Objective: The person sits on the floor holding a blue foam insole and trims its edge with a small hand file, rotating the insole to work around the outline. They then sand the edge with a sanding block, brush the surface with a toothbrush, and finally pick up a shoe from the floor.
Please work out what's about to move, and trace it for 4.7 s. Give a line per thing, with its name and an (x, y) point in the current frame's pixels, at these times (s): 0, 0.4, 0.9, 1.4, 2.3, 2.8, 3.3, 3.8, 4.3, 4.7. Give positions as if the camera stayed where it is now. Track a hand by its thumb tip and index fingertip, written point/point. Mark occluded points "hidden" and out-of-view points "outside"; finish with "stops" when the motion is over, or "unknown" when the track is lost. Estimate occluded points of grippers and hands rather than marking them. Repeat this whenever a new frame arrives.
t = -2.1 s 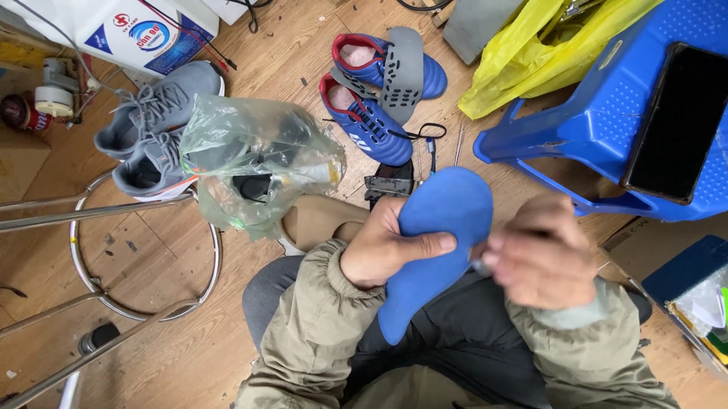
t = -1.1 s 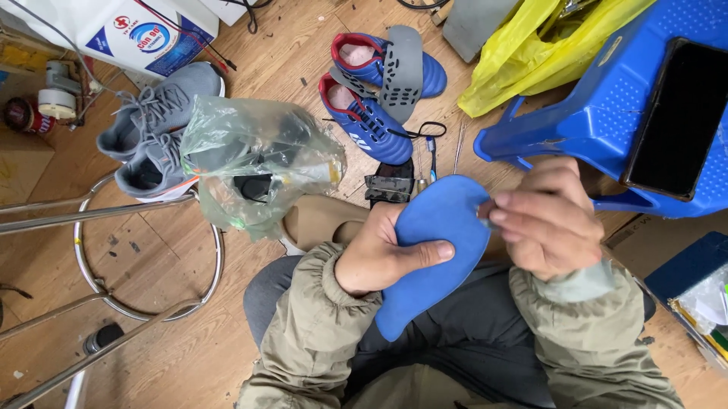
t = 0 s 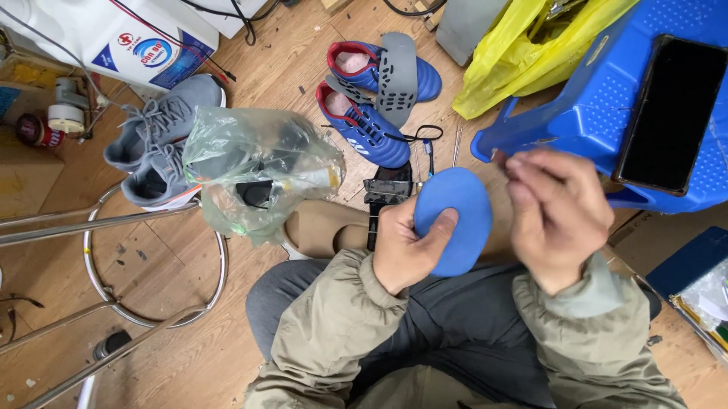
blue foam insole: (455, 224) (451, 215) (453, 216) (437, 219) (441, 208) (443, 216) (443, 225) stops
small reddish-brown sanding strip: (502, 160) (460, 172) (481, 151) hidden hidden (463, 172) (451, 192) (462, 191) (458, 186) (471, 177)
left hand: (452, 217)/(451, 224) (453, 209)/(463, 192) (452, 218)/(460, 193) (457, 205)/(460, 175) (456, 214)/(463, 175) (446, 211)/(460, 185) (448, 214)/(454, 194) (442, 214)/(457, 192) (446, 221)/(463, 199) (443, 224)/(464, 199)
right hand: (508, 182)/(506, 167) (461, 190)/(455, 179) (498, 164)/(483, 160) (475, 177)/(468, 171) (447, 228)/(441, 220) (477, 186)/(466, 178) (471, 211)/(457, 200) (476, 215)/(468, 207) (474, 204)/(465, 195) (486, 194)/(473, 185)

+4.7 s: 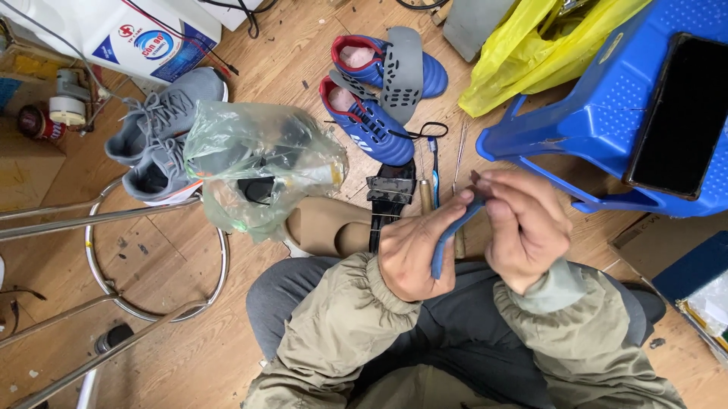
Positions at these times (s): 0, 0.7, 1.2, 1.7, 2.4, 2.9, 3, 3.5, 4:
blue foam insole: (447, 233) (437, 217) (420, 239) (414, 289) (421, 276) (420, 275) (429, 255) (443, 218) (445, 212)
small reddish-brown sanding strip: (477, 180) (481, 164) (467, 227) (454, 238) (436, 218) (474, 176) (445, 202) hidden hidden
left hand: (447, 228)/(469, 203) (433, 214)/(452, 186) (435, 241)/(426, 212) (436, 284)/(441, 257) (434, 257)/(447, 223) (433, 253)/(440, 232) (441, 236)/(446, 196) (447, 223)/(456, 197) (449, 218)/(449, 186)
right hand: (492, 198)/(479, 188) (495, 179)/(481, 173) (484, 248)/(474, 242) (480, 255)/(461, 248) (446, 233)/(437, 223) (480, 194)/(477, 181) (449, 226)/(444, 215) (454, 192)/(446, 181) (446, 223)/(437, 214)

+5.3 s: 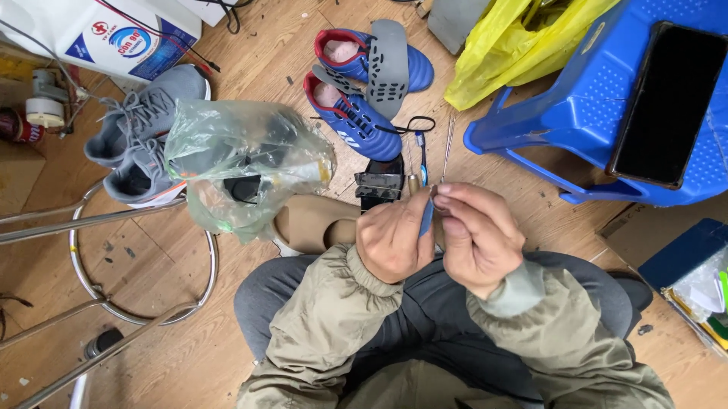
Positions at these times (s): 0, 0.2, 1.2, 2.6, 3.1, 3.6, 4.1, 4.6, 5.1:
blue foam insole: (427, 218) (417, 224) (404, 169) (370, 169) (363, 169) (392, 186) (410, 199) (435, 245) (485, 238)
small reddish-brown sanding strip: (436, 195) (448, 168) (449, 168) (438, 211) (443, 214) (476, 202) (460, 242) (457, 268) (455, 296)
left hand: (428, 211)/(434, 184) (417, 226)/(430, 199) (424, 223)/(428, 228) (429, 218)/(418, 186) (418, 215)/(423, 219) (419, 255)/(417, 246) (415, 275)/(420, 264) (432, 325)/(431, 315) (416, 313)/(412, 306)
right hand: (452, 216)/(445, 204) (466, 182)/(449, 170) (463, 160)/(457, 161) (457, 233)/(445, 214) (446, 238)/(440, 223) (486, 234)/(476, 214) (475, 262)/(457, 252) (516, 235)/(489, 240) (471, 299)/(457, 291)

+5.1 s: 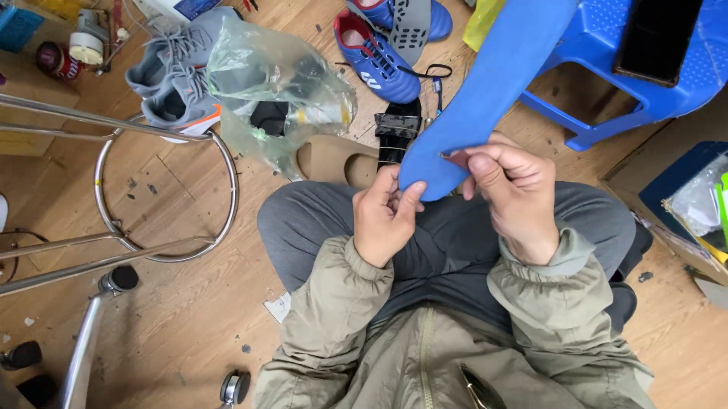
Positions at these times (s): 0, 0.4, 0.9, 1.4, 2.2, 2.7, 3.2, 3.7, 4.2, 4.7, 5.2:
blue foam insole: (487, 89) (497, 123) (459, 170) (383, 193) (384, 166) (373, 195) (370, 204) (379, 212) (384, 210) (387, 220) (394, 226)
small reddish-brown sanding strip: (458, 158) (469, 173) (448, 201) (403, 219) (460, 153) stops
blue and white toothbrush: (439, 97) (439, 97) (439, 97) (439, 97) (439, 97) (439, 97) (449, 111) (405, 188) (405, 229) (422, 183) (433, 176)
left hand: (421, 182)/(418, 176) (448, 206)/(418, 176) (383, 203)/(378, 187) (359, 195)/(367, 182) (314, 131)/(381, 90) (318, 155)/(391, 137) (314, 175)/(385, 150) (329, 180)/(412, 192) (334, 179)/(397, 162) (348, 178)/(415, 189) (362, 186)/(419, 188)
right hand: (473, 153)/(461, 153) (491, 171)/(476, 167) (462, 192)/(449, 189) (405, 204)/(400, 211) (407, 196)/(394, 197) (428, 131)/(439, 133) (456, 124)/(455, 130) (444, 209)/(444, 196) (450, 227)/(441, 212) (460, 190)/(465, 191) (462, 189)/(472, 186)

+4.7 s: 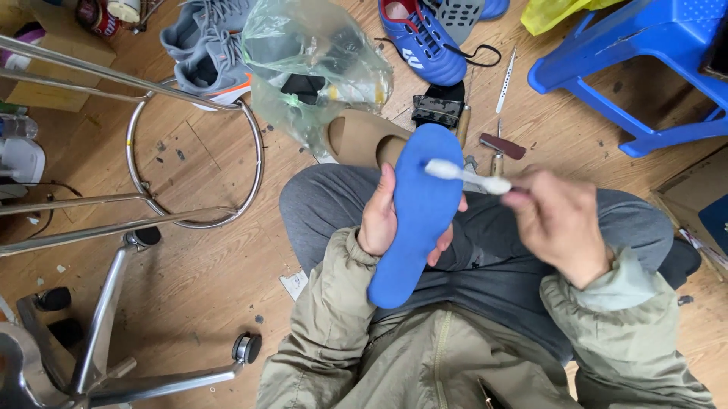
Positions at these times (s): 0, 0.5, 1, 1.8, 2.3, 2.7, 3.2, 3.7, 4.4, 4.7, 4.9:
blue foam insole: (420, 212) (427, 220) (427, 228) (429, 247) (438, 257) (452, 281) (471, 327) (448, 304) (415, 243) (422, 223) (432, 219)
blue and white toothbrush: (472, 178) (474, 172) (468, 216) (542, 151) (549, 143) (508, 179) (537, 175) (543, 209) (515, 153) (489, 188) (534, 156)
left hand: (382, 164)/(454, 182) (397, 173)/(458, 181) (390, 167)/(470, 225) (413, 195)/(466, 243) (418, 205)/(465, 261) (428, 227)/(489, 251) (447, 278)/(497, 319) (439, 245)/(483, 276) (407, 193)/(444, 233) (417, 174)/(457, 204) (421, 158)/(463, 223)
right hand: (505, 188)/(511, 190) (506, 187)/(517, 185) (503, 212)/(508, 211) (575, 150)/(582, 143) (567, 166)/(562, 179) (527, 199)/(531, 210) (560, 204)/(564, 209) (574, 213)/(579, 208) (538, 156)/(544, 145) (517, 188)/(514, 193) (552, 162)/(554, 175)

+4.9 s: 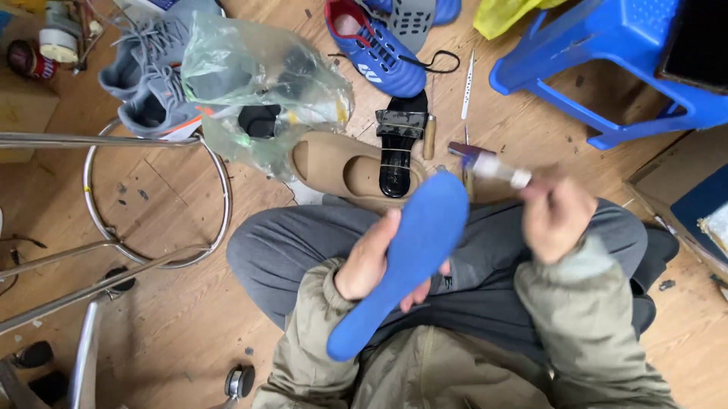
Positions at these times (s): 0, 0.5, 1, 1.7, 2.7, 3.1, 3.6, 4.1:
blue foam insole: (407, 261) (405, 233) (407, 233) (410, 223) (410, 193) (410, 197) (425, 213) (449, 219)
blue and white toothbrush: (504, 173) (488, 170) (486, 181) (440, 203) (438, 213) (456, 173) (484, 135) (473, 133)
left hand: (387, 200)/(439, 261) (403, 181)/(438, 239) (407, 182)/(431, 228) (394, 169)/(435, 230) (363, 181)/(437, 163) (355, 191)/(424, 164) (390, 195)/(450, 179) (460, 209)/(451, 203)
right hand: (522, 180)/(526, 189) (515, 165)/(511, 171) (520, 169)/(514, 175) (470, 198)/(470, 192) (464, 226)/(474, 221) (473, 197)/(485, 200) (499, 162)/(515, 167) (484, 164)/(479, 159)

